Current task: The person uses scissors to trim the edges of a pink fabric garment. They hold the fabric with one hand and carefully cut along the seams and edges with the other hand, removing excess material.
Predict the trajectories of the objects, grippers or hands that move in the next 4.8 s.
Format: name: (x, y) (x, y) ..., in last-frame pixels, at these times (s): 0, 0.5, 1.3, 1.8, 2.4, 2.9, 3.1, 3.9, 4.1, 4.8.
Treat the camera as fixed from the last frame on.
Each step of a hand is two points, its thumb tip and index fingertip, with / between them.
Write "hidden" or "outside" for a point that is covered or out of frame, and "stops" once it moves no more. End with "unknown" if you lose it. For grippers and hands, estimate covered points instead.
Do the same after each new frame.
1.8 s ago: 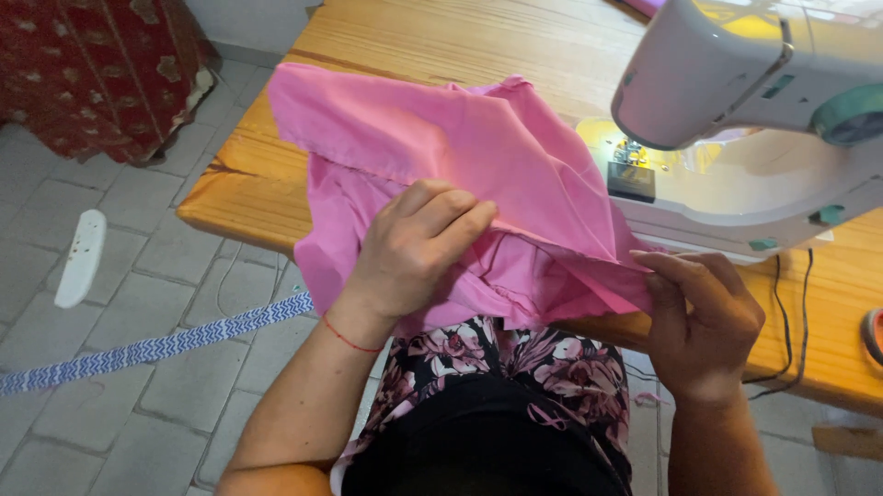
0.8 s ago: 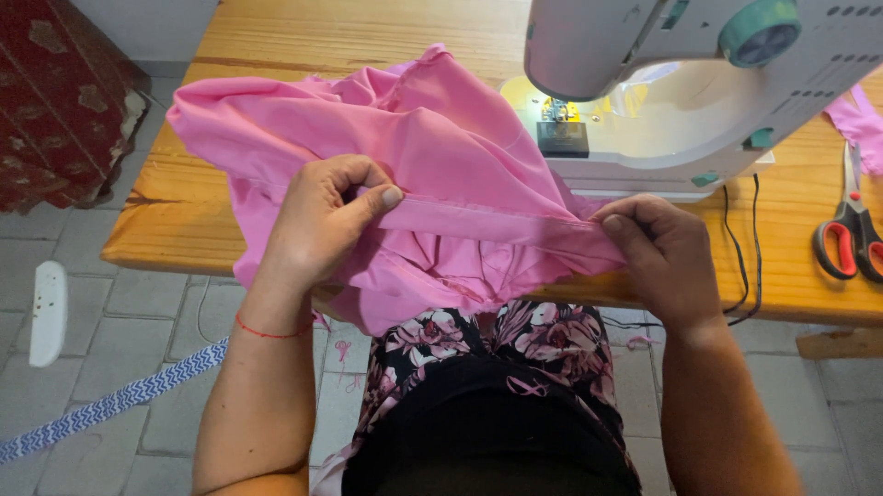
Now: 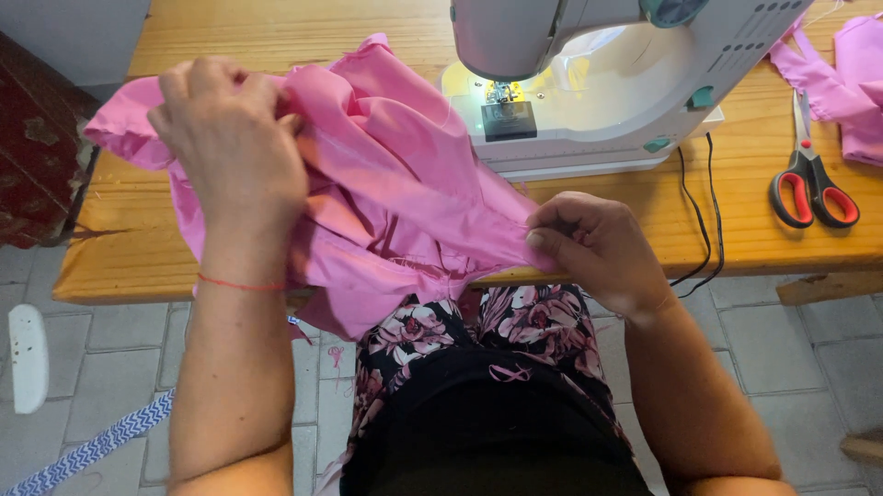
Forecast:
pink satin garment: (352, 186) (323, 180) (322, 179) (314, 177) (318, 178) (309, 183) stops
black and red scissors: (806, 154) (806, 154) (806, 154) (806, 154) (810, 156) (841, 213) (829, 219) (579, 271) stops
left hand: (296, 119)/(276, 107) (493, 226)/(489, 234) (496, 216)/(516, 212) (517, 245)/(496, 244) (516, 232)/(492, 250) (513, 236)/(465, 243) (514, 237)/(463, 245) (505, 257)/(511, 244) (503, 255)/(507, 247) (504, 246)/(495, 250)
right hand: (528, 235)/(526, 241) (540, 251)/(542, 257) (540, 235)/(539, 245) (520, 237)/(523, 240) (798, 184)/(832, 189) (841, 271)/(861, 241) (836, 273)/(849, 249) (598, 347)/(597, 283) (597, 343)/(602, 288) (597, 330)/(592, 276)

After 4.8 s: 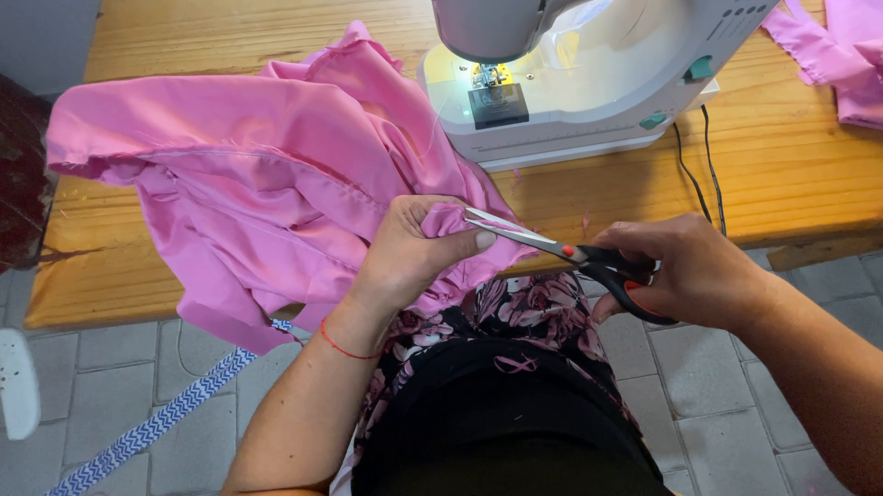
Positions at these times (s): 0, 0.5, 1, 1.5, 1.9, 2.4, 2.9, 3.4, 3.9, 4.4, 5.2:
black and red scissors: (575, 254) (583, 261) (574, 257) (581, 261) (569, 259) (581, 260) (569, 258) (589, 262) (590, 268) (592, 267) (579, 267)
left hand: (496, 237)/(487, 242) (488, 234)/(484, 237) (489, 238)/(497, 233) (485, 236)/(449, 264) (480, 247)/(497, 249) (484, 241)/(490, 232) (484, 245)/(491, 239) (427, 259)/(423, 262) (490, 273)/(473, 252) (472, 238)/(496, 246) (490, 254)/(473, 263)
right hand: (597, 315)/(588, 260) (602, 320)/(604, 271) (596, 319)/(593, 264) (603, 314)/(595, 270) (591, 317)/(581, 259) (611, 305)/(596, 272) (588, 315)/(578, 255) (606, 320)/(605, 269) (604, 324)/(605, 270) (604, 326)/(604, 270) (596, 331)/(590, 263)

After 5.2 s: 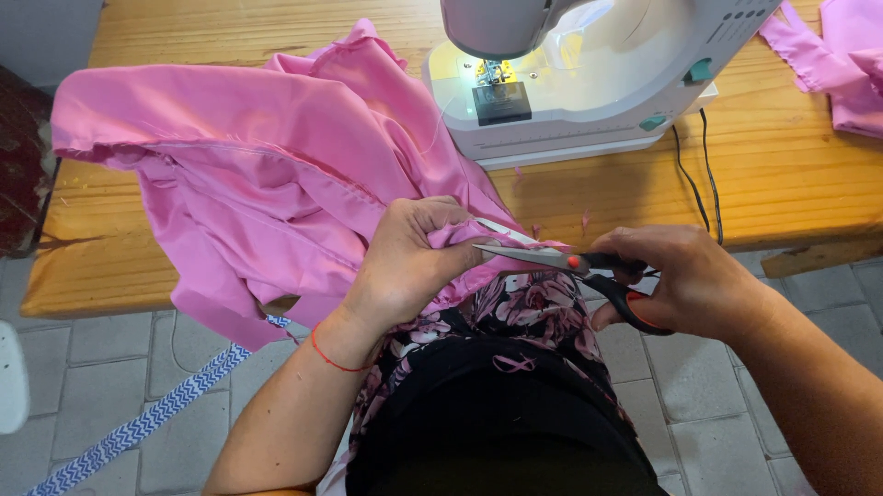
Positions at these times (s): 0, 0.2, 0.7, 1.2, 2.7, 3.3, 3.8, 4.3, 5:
pink satin garment: (290, 176) (287, 176) (286, 178) (282, 177) (283, 178) (280, 177) (271, 177) (278, 178) (283, 180)
left hand: (492, 249)/(474, 258) (487, 251)/(467, 265) (484, 246)/(491, 244) (489, 251)/(445, 275) (482, 254)/(482, 256) (474, 243)/(469, 245) (419, 233)/(403, 246) (482, 249)/(478, 250) (484, 247)/(484, 243)
right hand: (594, 329)/(589, 262) (592, 325)/(584, 263) (593, 323)/(591, 271) (587, 322)/(581, 261) (587, 324)/(578, 258) (621, 301)/(594, 271) (607, 323)/(601, 274) (608, 318)/(602, 272) (593, 326)/(598, 268)

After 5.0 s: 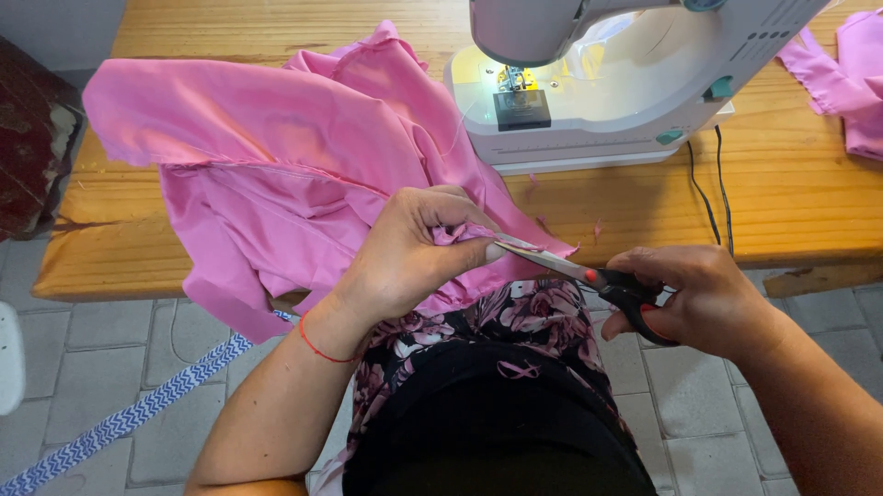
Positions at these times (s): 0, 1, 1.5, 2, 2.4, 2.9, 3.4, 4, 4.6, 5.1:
black and red scissors: (596, 278) (583, 271) (584, 272) (581, 269) (595, 272) (595, 272) (591, 275) (583, 271) (591, 272) (577, 268)
left hand: (506, 249)/(504, 246) (507, 256)/(502, 261) (499, 253)/(508, 248) (498, 254)/(511, 250) (456, 243)/(439, 239) (420, 213)/(464, 214) (499, 248)/(493, 244) (503, 251)/(509, 254) (498, 242)/(497, 240) (486, 248)/(500, 244)
right hand: (604, 334)/(612, 277) (594, 330)/(595, 274) (594, 334)/(596, 270) (591, 331)/(588, 266) (604, 325)/(608, 272) (605, 328)/(609, 270) (597, 333)/(604, 277) (592, 335)/(592, 270) (600, 322)/(598, 271) (584, 330)/(585, 267)

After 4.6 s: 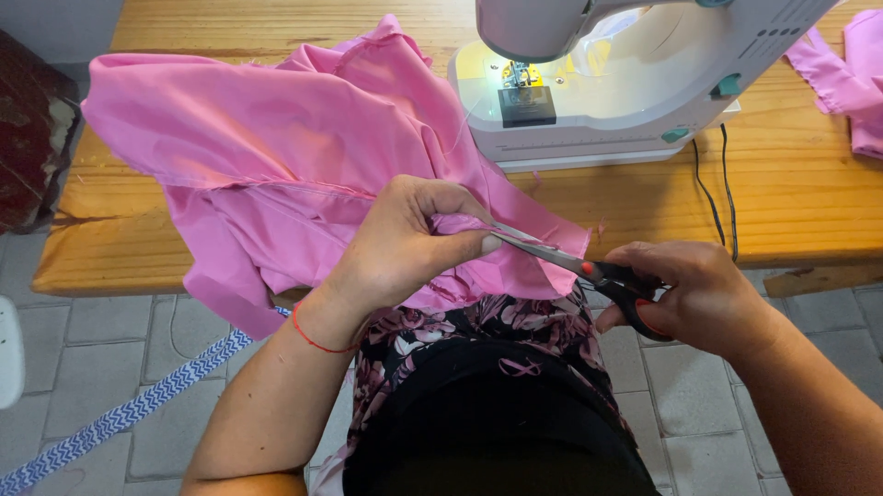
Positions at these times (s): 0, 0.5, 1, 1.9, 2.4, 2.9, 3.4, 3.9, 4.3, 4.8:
pink satin garment: (320, 169) (322, 170) (319, 171) (293, 163) (314, 181) (319, 174) (315, 174) stops
black and red scissors: (593, 271) (580, 268) (594, 267) (556, 178) (533, 186) (558, 204) (563, 251) (565, 253) (572, 256) (558, 253)
left hand: (502, 241)/(501, 240) (489, 248)/(504, 244) (491, 233)/(493, 230) (413, 221)/(416, 217) (487, 257)/(483, 232) (491, 247)/(492, 238) (496, 252)/(508, 232) (490, 246)/(499, 236) (472, 230)/(474, 230) (479, 230)/(466, 250)
right hand: (602, 322)/(601, 271) (587, 330)/(588, 266) (603, 317)/(610, 266) (505, 243)/(526, 197) (493, 256)/(508, 205) (527, 264)/(535, 213) (573, 312)/(570, 251) (575, 310)/(576, 255) (588, 303)/(582, 248) (565, 308)/(564, 255)

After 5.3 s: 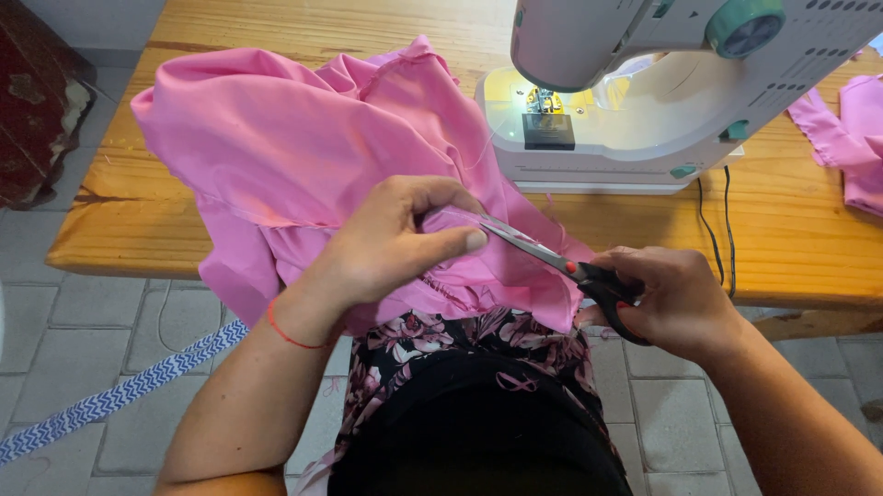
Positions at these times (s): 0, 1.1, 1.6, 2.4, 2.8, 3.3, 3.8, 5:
pink satin garment: (345, 176) (347, 178) (350, 177) (351, 177) (350, 179) (351, 185) (371, 173) (371, 183)
black and red scissors: (577, 270) (579, 277) (564, 274) (560, 273) (558, 267) (582, 204) (590, 214) (546, 226)
left hand: (489, 239)/(486, 239) (492, 244)/(500, 236) (492, 247)/(492, 246) (494, 250)/(508, 250) (501, 252)/(510, 247) (469, 240)/(467, 246) (399, 236)/(397, 241) (491, 254)/(485, 238)
right hand: (583, 318)/(584, 268) (577, 329)/(585, 275) (566, 332)/(564, 273) (565, 331)/(557, 270) (558, 326)/(553, 268) (530, 269)/(549, 227) (544, 267)/(563, 225) (508, 274)/(520, 231)

